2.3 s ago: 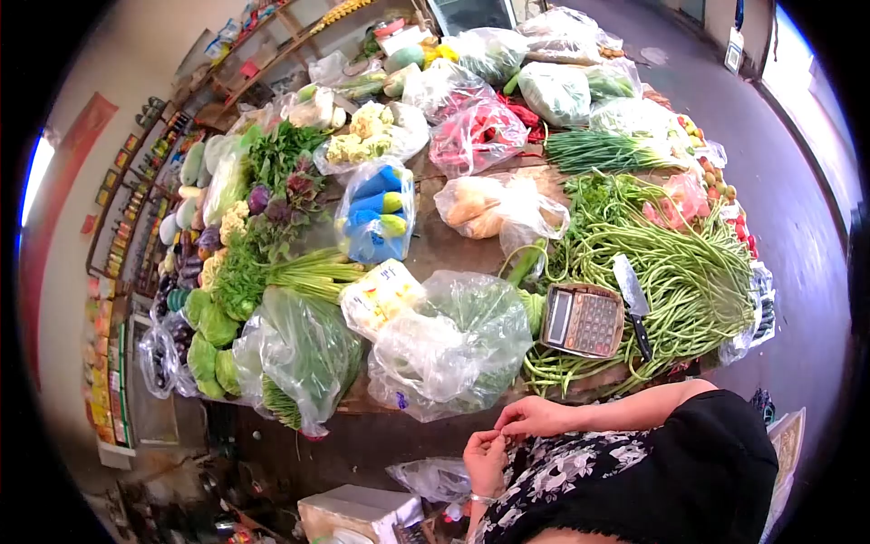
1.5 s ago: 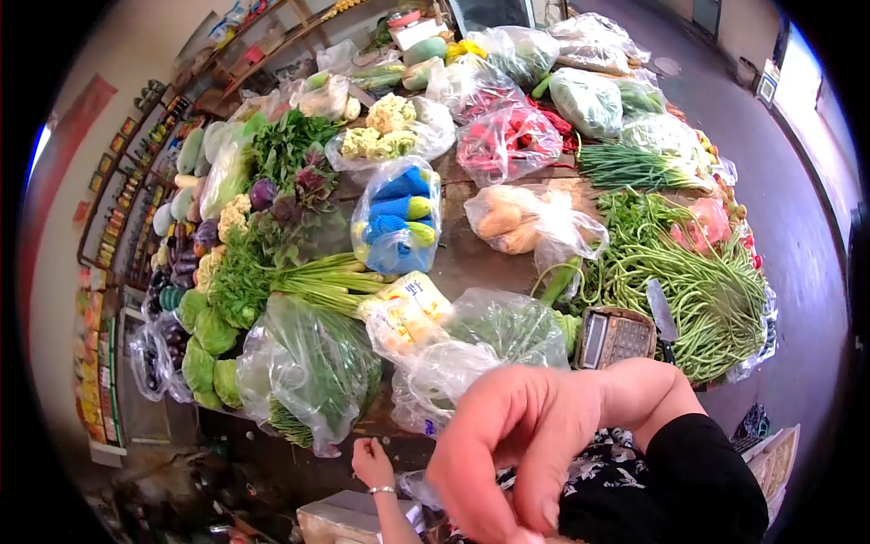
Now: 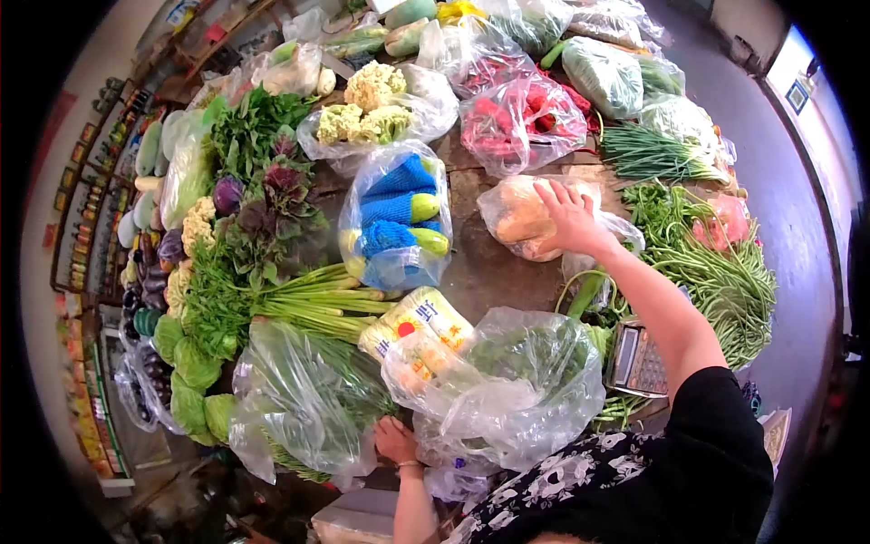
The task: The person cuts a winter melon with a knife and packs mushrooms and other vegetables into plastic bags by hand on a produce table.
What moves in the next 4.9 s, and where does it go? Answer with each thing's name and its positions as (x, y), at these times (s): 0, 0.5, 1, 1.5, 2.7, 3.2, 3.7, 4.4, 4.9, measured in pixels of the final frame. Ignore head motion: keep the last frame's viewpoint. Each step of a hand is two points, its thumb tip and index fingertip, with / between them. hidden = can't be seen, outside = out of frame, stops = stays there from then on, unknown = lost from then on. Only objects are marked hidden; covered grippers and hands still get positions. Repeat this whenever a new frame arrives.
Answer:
clear bag of tan mushrooms: (541, 218) (538, 218) (536, 267) (549, 265) stops
clear bag of large red peppers: (523, 125) (523, 125) (523, 125) (523, 125) (548, 178) (549, 176) (549, 170) (542, 185) (542, 181)
right hand: (540, 248)/(537, 184) (549, 241)/(552, 211) (551, 271)/(540, 262) (539, 169)/(530, 130) (612, 191)/(612, 183) (611, 199)/(604, 171) (491, 193)/(497, 173) (474, 210)/(465, 189) (561, 196)/(568, 187)

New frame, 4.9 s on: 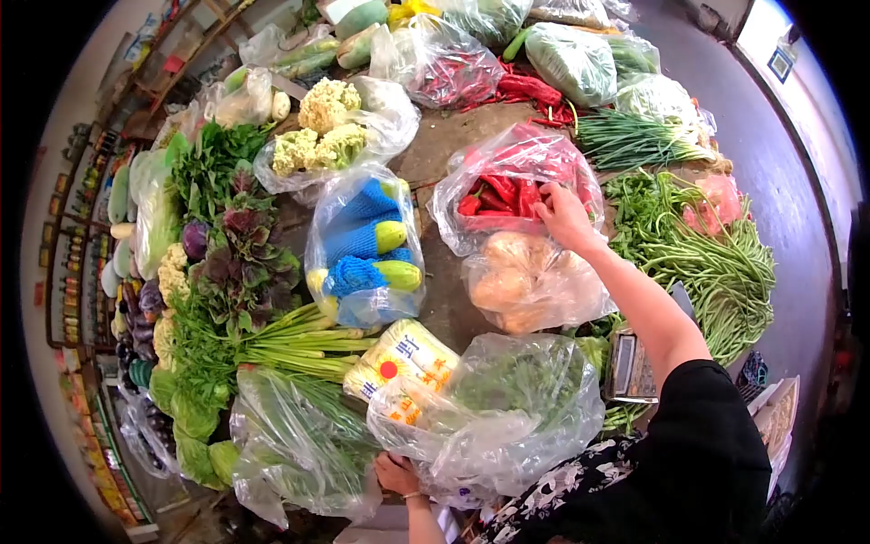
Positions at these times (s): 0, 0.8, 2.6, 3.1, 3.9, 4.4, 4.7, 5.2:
left hand: (395, 452)/(387, 454) (392, 452)/(386, 453) (461, 489)/(454, 479) (571, 493)/(571, 489) (670, 436)/(670, 430) (741, 401)/(739, 399) (767, 386)/(764, 385) (770, 348)/(765, 349)
right hand: (538, 205)/(545, 193) (538, 147)/(540, 135) (640, 516)/(641, 505) (662, 522)/(664, 512) (718, 497)/(717, 490) (736, 481)/(736, 476) (755, 469)/(753, 467) (810, 407)/(810, 403)

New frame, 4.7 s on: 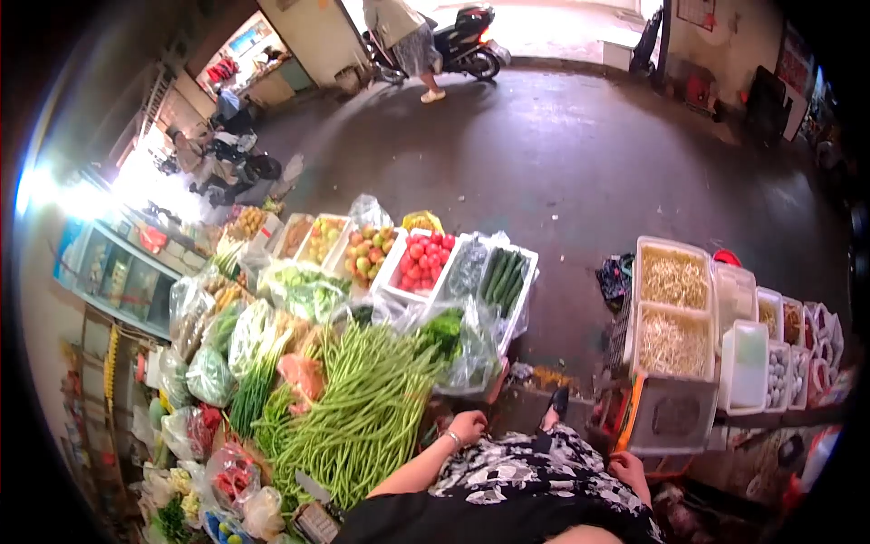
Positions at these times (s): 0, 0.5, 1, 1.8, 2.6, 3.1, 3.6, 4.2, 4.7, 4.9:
left hand: (484, 427)/(485, 425) (494, 360)/(495, 363) (520, 238)/(521, 240) (483, 212)/(485, 219) (418, 188)/(422, 190) (322, 153)/(325, 156) (329, 175)/(333, 176) (263, 188)/(267, 186) stops
right hand: (613, 464)/(612, 459) (644, 301)/(640, 295) (627, 240)/(626, 241) (548, 139)/(547, 143) (396, 108)/(394, 111) (413, 122)/(415, 123) (309, 126)/(309, 127) (289, 149)/(290, 150) (252, 167)/(252, 169) (246, 177)/(247, 180)

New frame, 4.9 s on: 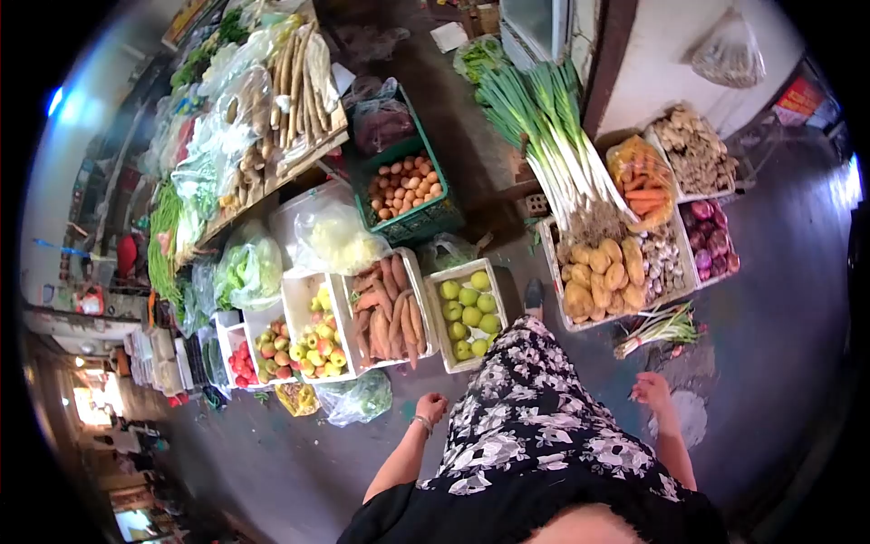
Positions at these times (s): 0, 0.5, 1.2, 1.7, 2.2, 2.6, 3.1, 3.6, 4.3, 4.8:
left hand: (447, 398)/(447, 404) (437, 311)/(442, 309) (337, 109)/(324, 112) (330, 117)/(325, 117) (355, 80)/(357, 90) (338, 25)/(340, 27) (296, 6)/(298, 10) (270, 14)/(274, 22) (265, 18)/(271, 24) (254, 17)/(257, 24)
right hand: (641, 383)/(637, 377) (607, 243)/(603, 241) (518, 103)/(515, 106) (485, 55)/(483, 60) (452, 26)/(453, 31) (443, 10)/(445, 13) outside outside outside/(273, 6) outside/(287, 0)

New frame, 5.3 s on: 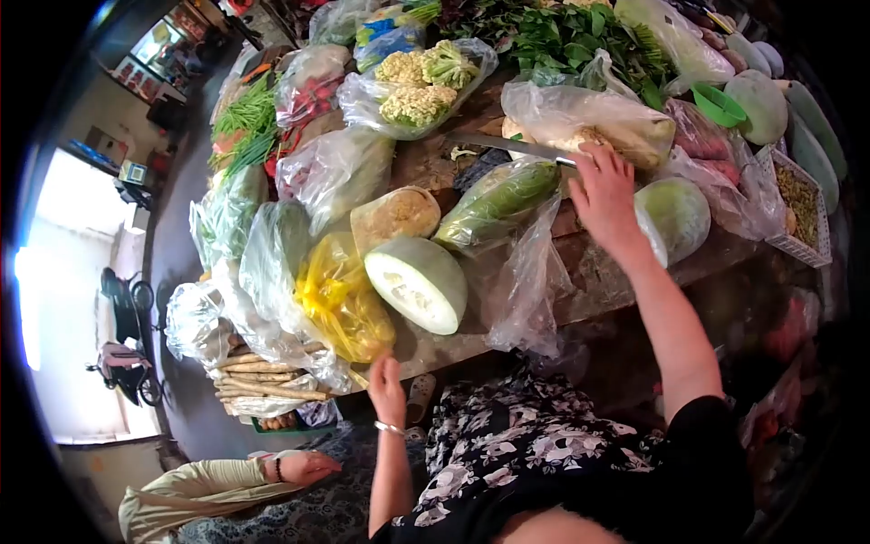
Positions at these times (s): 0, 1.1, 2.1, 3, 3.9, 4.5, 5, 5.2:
frosty green winter melon end piece: (670, 219) (670, 219) (670, 219) (627, 262) (606, 235) stops
long steel knife: (523, 148) (718, 211) (717, 125) (638, 149) (628, 233) (630, 235) stops
left hand: (388, 360)/(388, 352) (515, 388)/(513, 390) (663, 269)/(630, 200) (615, 308)/(590, 251) (582, 284)/(547, 237) (511, 296)/(503, 275) stops
right hand: (578, 179)/(576, 158) (743, 301)/(741, 293) (714, 224)/(715, 228) (661, 259)/(665, 259) (678, 326)/(684, 329) (687, 321)/(694, 321) stops

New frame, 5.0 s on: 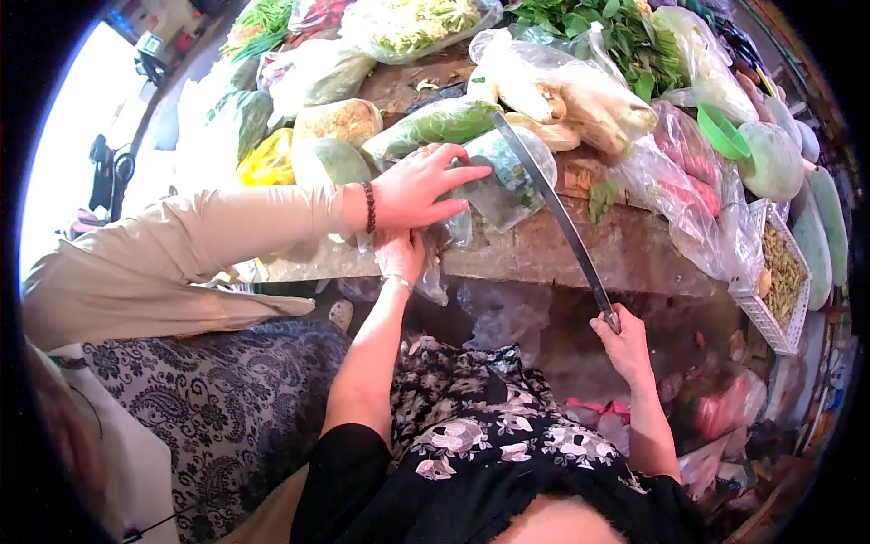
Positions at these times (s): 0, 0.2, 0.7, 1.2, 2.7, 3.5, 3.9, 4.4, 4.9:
frosty green winter melon end piece: (510, 175) (510, 175) (510, 175) (510, 175) (499, 174) (524, 189) (557, 227) (547, 225) (543, 227)
long steel knife: (557, 211) (559, 214) (552, 223) (536, 223) (517, 70) (616, 126) (671, 188) (554, 191) (518, 195)
left hand: (415, 229)/(410, 217) (415, 230)/(412, 211) (414, 229)/(410, 211) (414, 230)/(412, 212) (418, 234)/(412, 211) (489, 235)/(487, 163) (515, 275)/(528, 198) (513, 271)/(491, 199) (516, 266)/(491, 200)
right hand: (594, 322)/(604, 325) (594, 326)/(604, 327) (592, 331)/(602, 330) (584, 330)/(595, 329) (551, 191)/(562, 163) (554, 228)/(571, 232) (580, 278)/(596, 287) (559, 323)/(569, 328) (547, 318)/(561, 321)

